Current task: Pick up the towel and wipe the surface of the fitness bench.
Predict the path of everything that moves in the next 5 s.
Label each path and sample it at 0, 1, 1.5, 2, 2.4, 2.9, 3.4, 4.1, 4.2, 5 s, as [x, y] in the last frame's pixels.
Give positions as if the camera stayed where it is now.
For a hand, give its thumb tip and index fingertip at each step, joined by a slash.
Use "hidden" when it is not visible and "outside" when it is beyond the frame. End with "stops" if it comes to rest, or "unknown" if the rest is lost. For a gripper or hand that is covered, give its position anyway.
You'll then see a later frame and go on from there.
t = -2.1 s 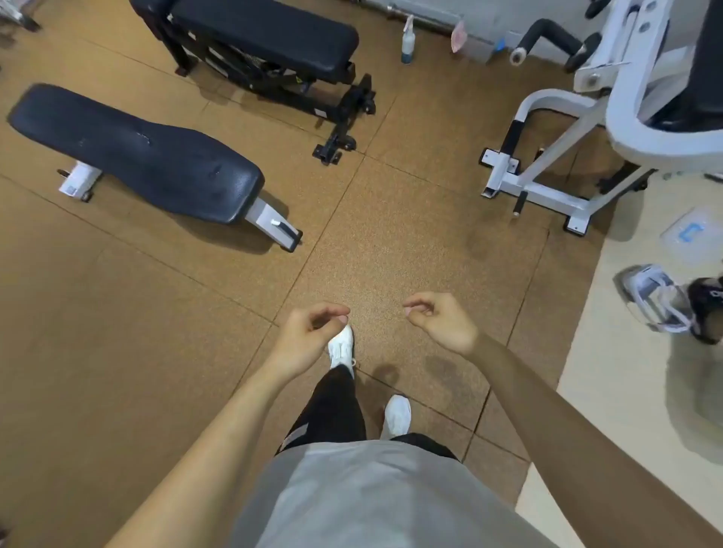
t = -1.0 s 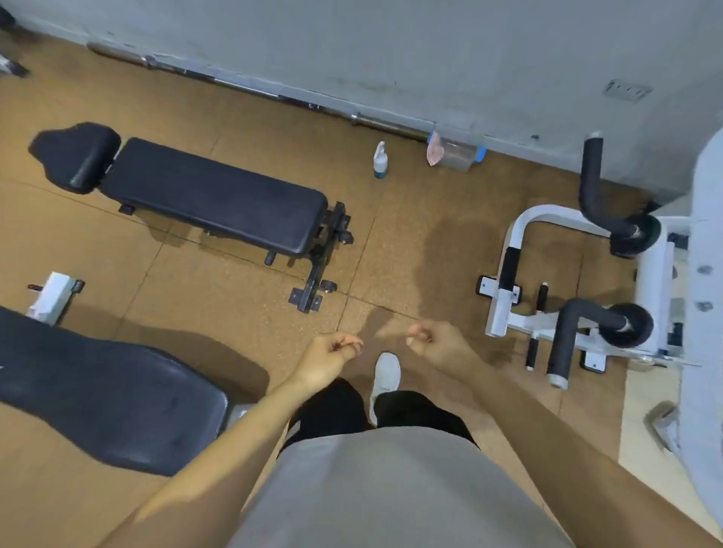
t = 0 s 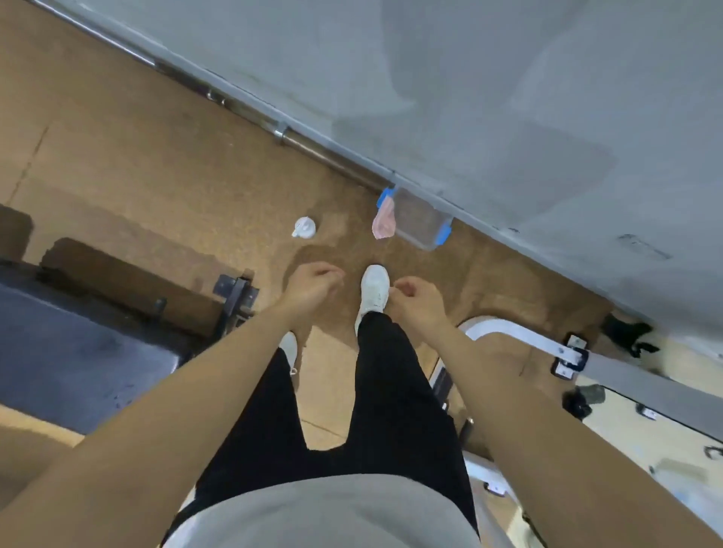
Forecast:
pink and white striped towel: [384, 219] [388, 218] [347, 225] [273, 286] [201, 355] [158, 412] [120, 393] [117, 401] [112, 411] [114, 369]
left hand: [339, 277]/[345, 278] [381, 216]/[380, 223] [357, 236]/[360, 239] [264, 318]/[264, 313] [180, 397]/[183, 398] [141, 461]/[141, 455] [105, 447]/[100, 441] [134, 466]/[130, 449] [126, 468]/[131, 449] [99, 461]/[107, 446]
right hand: [389, 290]/[390, 289] [399, 221]/[401, 221] [372, 240]/[369, 213] [293, 273]/[296, 273] [228, 325]/[222, 318] [174, 379]/[173, 380] [109, 373]/[99, 347] [114, 436]/[93, 413] [107, 450]/[83, 430] [97, 395]/[83, 365]

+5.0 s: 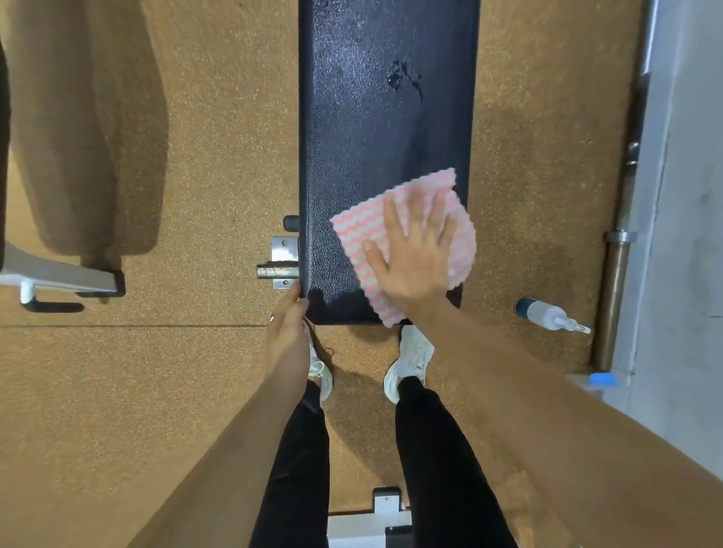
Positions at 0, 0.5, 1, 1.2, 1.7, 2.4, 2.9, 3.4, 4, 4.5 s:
pink and white striped towel: [407, 241] [390, 201] [420, 180] [372, 150] [418, 195] [362, 94] [435, 149] [367, 27] [433, 54] outside
left hand: [302, 300]/[298, 279] [310, 284]/[293, 267] [360, 276]/[301, 247] [364, 276]/[299, 244] [387, 268]/[299, 244] [421, 253]/[318, 250] [424, 241]/[324, 242] [462, 194]/[362, 188] [466, 189]/[365, 188] [469, 91]/[373, 75]
right hand: [369, 239]/[394, 197] [353, 210]/[366, 160] [392, 193]/[398, 146] [330, 177]/[324, 125] [401, 225]/[387, 178] [341, 134]/[309, 89] [443, 180]/[414, 141] [349, 64]/[310, 26] [441, 102]/[399, 77] outside

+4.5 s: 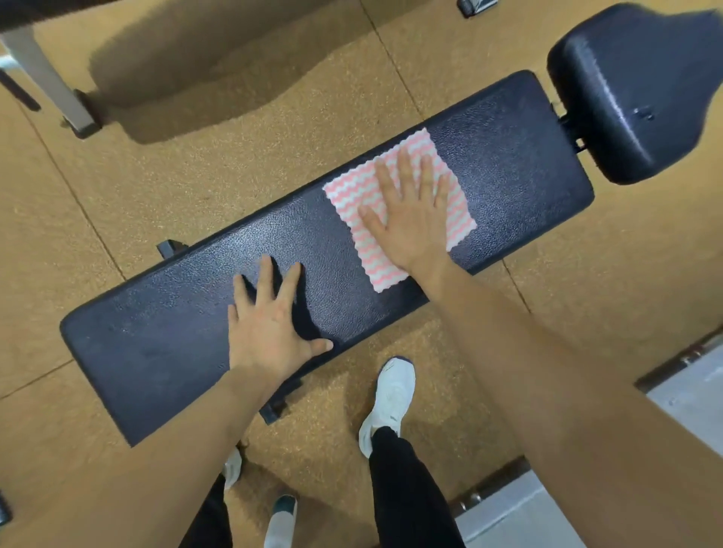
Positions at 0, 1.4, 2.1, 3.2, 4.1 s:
pink and white striped towel: [400, 207] [434, 249] [520, 124] [541, 134] outside
left hand: [334, 343]/[296, 260] [339, 343]/[310, 258] [432, 260]/[414, 165] [436, 269]/[416, 167] [539, 220]/[484, 163]
right hand: [365, 205]/[385, 165] [406, 292]/[416, 248] [480, 132]/[502, 100] [538, 146]/[542, 117] outside

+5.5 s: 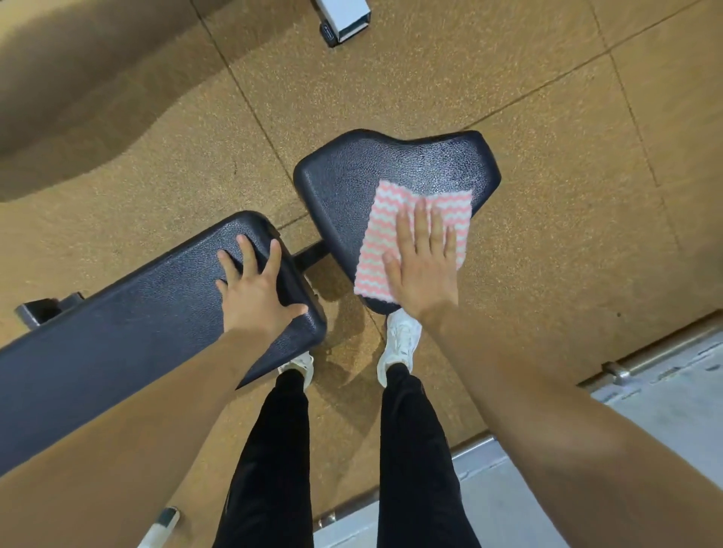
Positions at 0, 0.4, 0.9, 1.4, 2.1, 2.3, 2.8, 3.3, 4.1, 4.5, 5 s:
pink and white striped towel: [411, 240] [406, 256] [436, 188] [388, 226] [361, 178] [361, 220] [438, 171] [417, 208] [446, 162] [461, 166] [464, 210]
left hand: [306, 307]/[271, 240] [307, 307]/[271, 239] [306, 307]/[271, 240] [385, 258]/[380, 204] [390, 200]/[381, 154] [384, 258]/[382, 211] [475, 198]/[480, 149] [418, 226]/[426, 192] [423, 144]/[420, 144] [462, 153]/[474, 126] [482, 208]/[506, 179]
right hand: [392, 249]/[413, 210] [383, 267]/[401, 226] [407, 191]/[432, 154] [444, 247]/[465, 218] [410, 290]/[457, 235] [412, 291]/[455, 240] [416, 295]/[440, 272] [443, 255]/[447, 226] [442, 118]/[435, 117] [474, 149]/[479, 131] [469, 216]/[451, 215]

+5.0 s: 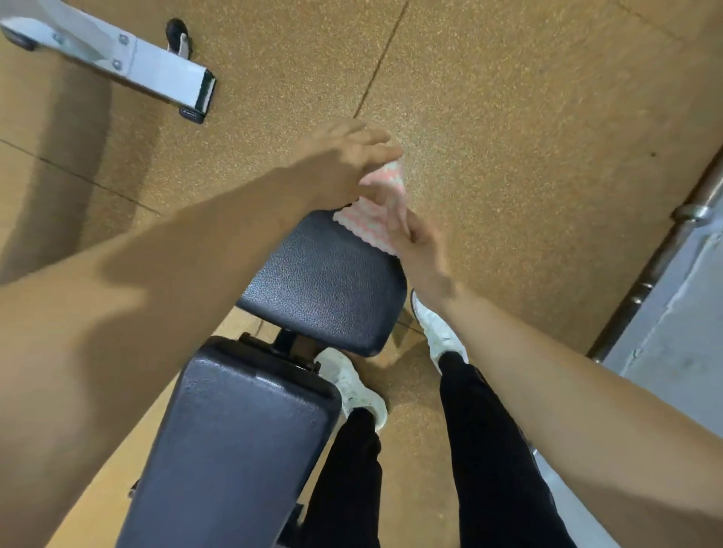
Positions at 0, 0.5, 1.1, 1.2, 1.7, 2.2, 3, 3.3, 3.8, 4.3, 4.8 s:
pink and white striped towel: [378, 211] [389, 293] [379, 319] [377, 326] [380, 326] [367, 340] [291, 328] [257, 302] [216, 277] [223, 235] [178, 370]
left hand: [391, 200]/[400, 148] [403, 304]/[408, 271] [381, 382]/[380, 342] [375, 382]/[355, 347] [362, 352]/[376, 338] [339, 343]/[341, 344] [261, 310]/[253, 317] [219, 287]/[216, 296] [168, 260]/[167, 252] [218, 253]/[217, 234] [163, 381]/[175, 380]
right hand: [386, 215]/[371, 224] [404, 330]/[398, 335] [397, 316]/[381, 321] [385, 333]/[374, 335] [393, 322]/[397, 311] [377, 350]/[381, 348] [338, 371]/[306, 347] [312, 345]/[269, 319] [224, 295]/[208, 274] [228, 216]/[234, 203] [184, 357]/[200, 352]

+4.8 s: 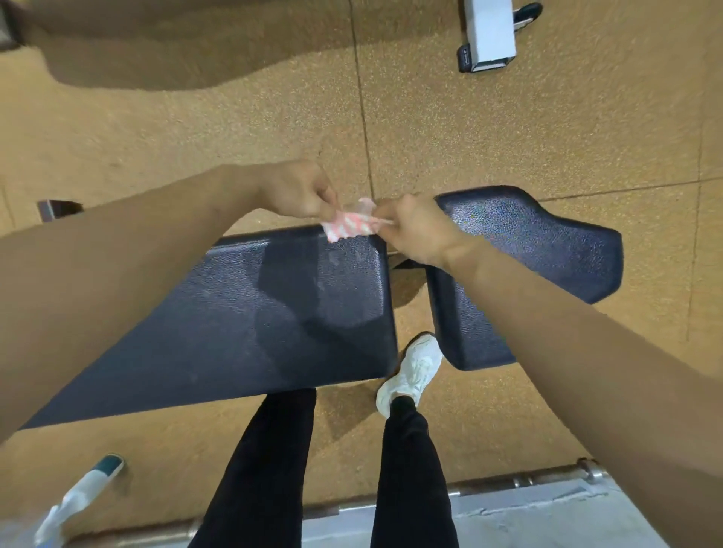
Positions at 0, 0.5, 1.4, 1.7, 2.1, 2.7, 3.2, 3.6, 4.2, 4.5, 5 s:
pink and white striped towel: [352, 223] [346, 235] [266, 252] [201, 258] [108, 271] outside outside outside outside outside outside
left hand: [335, 216]/[332, 222] [336, 242]/[351, 218] [246, 252]/[259, 228] [178, 256]/[190, 232] [82, 269]/[94, 243] outside outside outside outside outside outside
right hand: [378, 224]/[380, 232] [355, 229]/[358, 223] [266, 240]/[269, 222] [201, 249]/[209, 230] [100, 265]/[113, 253] outside outside outside outside outside outside

